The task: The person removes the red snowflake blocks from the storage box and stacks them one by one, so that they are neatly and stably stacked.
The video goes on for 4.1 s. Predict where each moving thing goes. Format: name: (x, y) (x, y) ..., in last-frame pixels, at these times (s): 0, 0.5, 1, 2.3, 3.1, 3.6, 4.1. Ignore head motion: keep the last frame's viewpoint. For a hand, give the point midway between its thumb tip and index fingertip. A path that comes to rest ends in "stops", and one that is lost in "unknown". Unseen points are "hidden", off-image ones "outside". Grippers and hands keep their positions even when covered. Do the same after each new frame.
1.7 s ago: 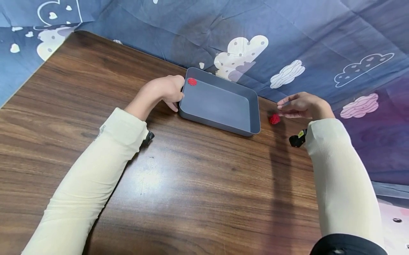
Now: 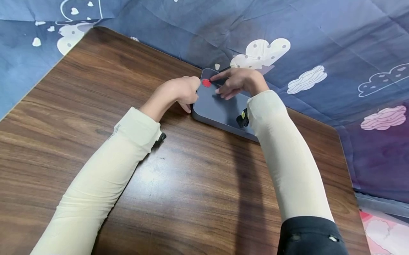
red snowflake block: (206, 83) (207, 85) (209, 91) (212, 97) (219, 95) (222, 94) (227, 94)
right hand: (220, 86) (216, 87) (217, 91) (219, 98) (226, 94) (230, 93) (236, 93)

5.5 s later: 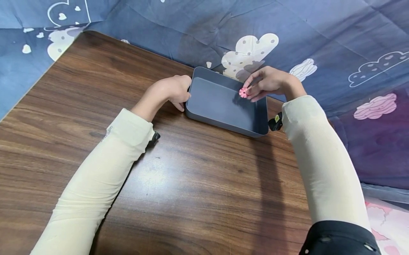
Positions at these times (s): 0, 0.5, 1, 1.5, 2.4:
red snowflake block: (243, 93) (251, 94) (261, 96) (278, 100) (287, 116)
right hand: (251, 91) (258, 92) (269, 95) (286, 99) (296, 116)

